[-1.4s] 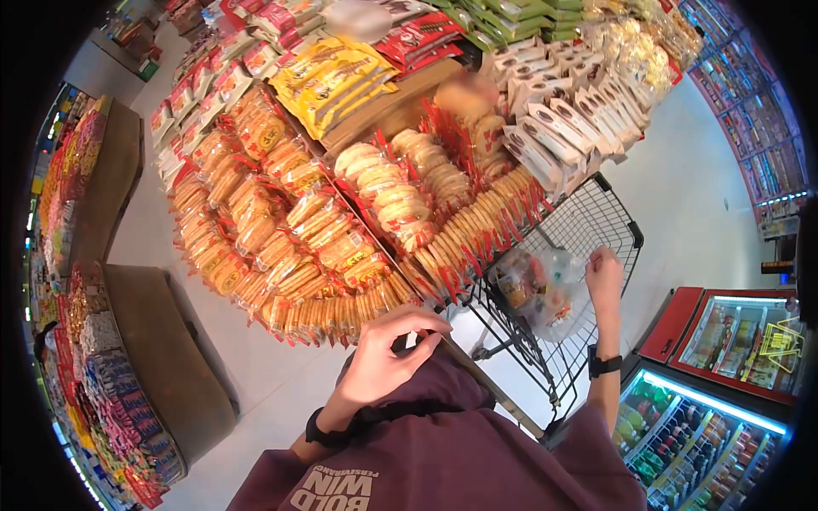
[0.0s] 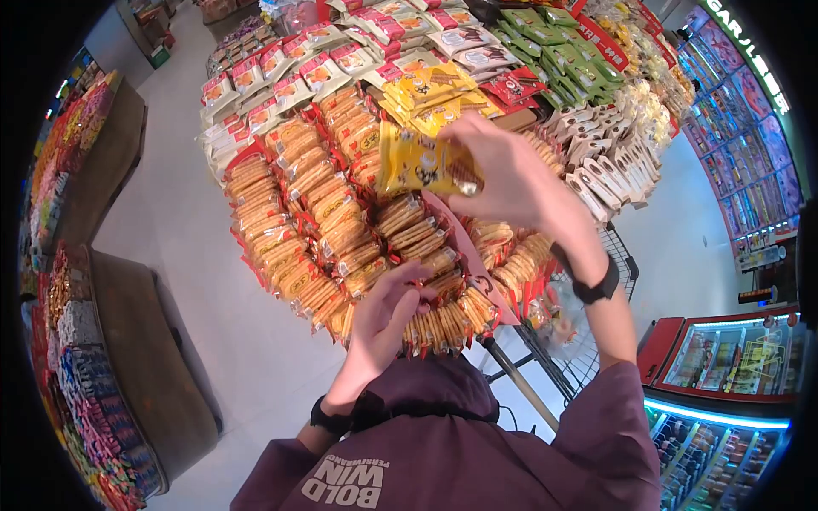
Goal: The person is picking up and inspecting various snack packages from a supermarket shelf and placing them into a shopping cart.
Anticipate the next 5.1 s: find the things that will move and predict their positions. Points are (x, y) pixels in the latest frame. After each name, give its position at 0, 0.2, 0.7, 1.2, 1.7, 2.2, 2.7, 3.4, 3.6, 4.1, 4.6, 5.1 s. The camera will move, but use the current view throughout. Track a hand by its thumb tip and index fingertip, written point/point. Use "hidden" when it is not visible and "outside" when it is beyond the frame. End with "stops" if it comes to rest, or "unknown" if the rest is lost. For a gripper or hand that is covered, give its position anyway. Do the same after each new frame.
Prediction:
yellow wafer roll snack packet: (428, 164) (424, 240) (497, 292) (511, 334) (512, 310) (515, 329) (526, 319) (531, 327) (532, 299) (520, 310) (509, 298) (533, 295)
left hand: (414, 294)/(418, 264) (432, 282)/(432, 256) (490, 312)/(486, 283) (483, 340)/(495, 315) (507, 330)/(492, 288) (490, 322)/(481, 292) (522, 352)/(510, 320) (512, 339)/(505, 297) (516, 336)/(500, 297) (516, 319)/(505, 293) (512, 315)/(497, 289) (524, 330)/(536, 317)
right hand: (459, 195)/(451, 144) (439, 277)/(453, 220) (508, 312)/(513, 275) (511, 344)/(521, 312) (529, 322)/(532, 287) (527, 328)/(534, 313) (521, 345)/(536, 318) (545, 339)/(556, 306) (560, 318)/(571, 302) (526, 346)/(536, 332) (517, 335)/(530, 316) (531, 334)/(535, 294)

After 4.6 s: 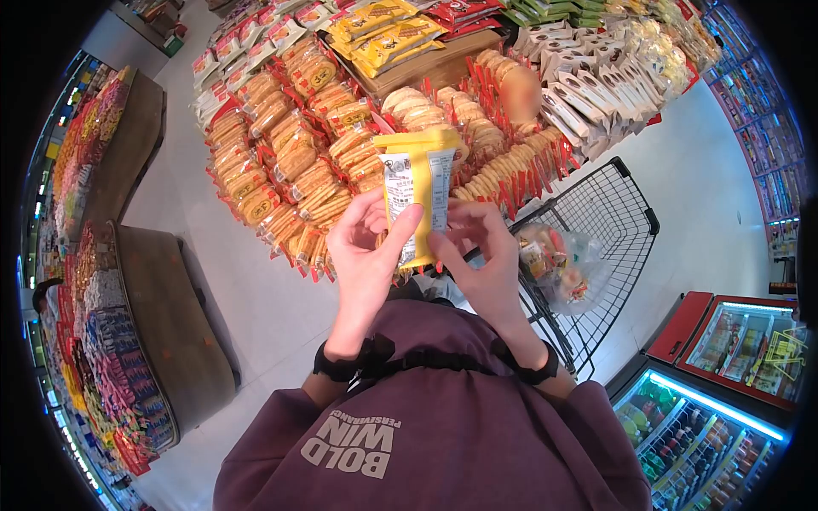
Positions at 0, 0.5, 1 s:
yellow wafer roll snack packet: (418, 195) (446, 190) (473, 206)
left hand: (414, 212)/(398, 184) (435, 233)/(442, 213) (449, 249)/(462, 241)
right hand: (435, 243)/(451, 221) (443, 238)/(454, 193) (469, 236)/(477, 209)

